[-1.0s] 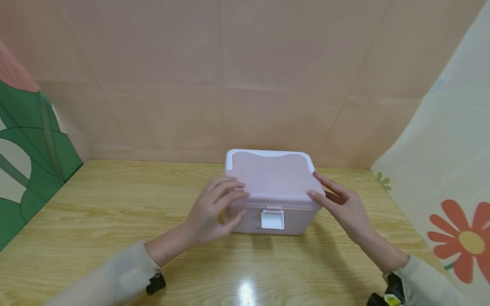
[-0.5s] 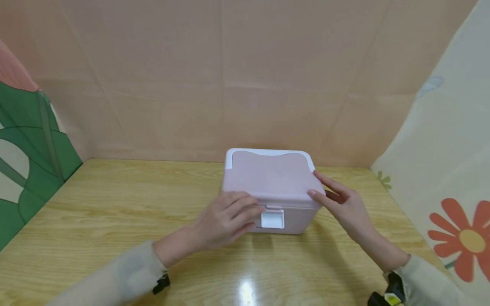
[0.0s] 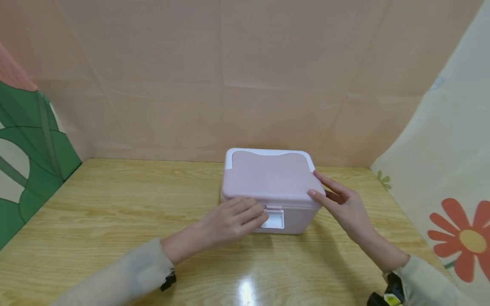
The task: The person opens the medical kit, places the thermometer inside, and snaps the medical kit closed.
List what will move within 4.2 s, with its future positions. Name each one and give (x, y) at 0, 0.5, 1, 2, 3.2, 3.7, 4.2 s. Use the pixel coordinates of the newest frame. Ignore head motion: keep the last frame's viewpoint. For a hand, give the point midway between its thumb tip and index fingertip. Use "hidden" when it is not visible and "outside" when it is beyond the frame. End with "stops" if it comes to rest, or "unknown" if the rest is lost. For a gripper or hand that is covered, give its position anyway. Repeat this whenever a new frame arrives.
left hand: (270, 218) (270, 218) (271, 221) (276, 214) (279, 214) (281, 213) (278, 209)

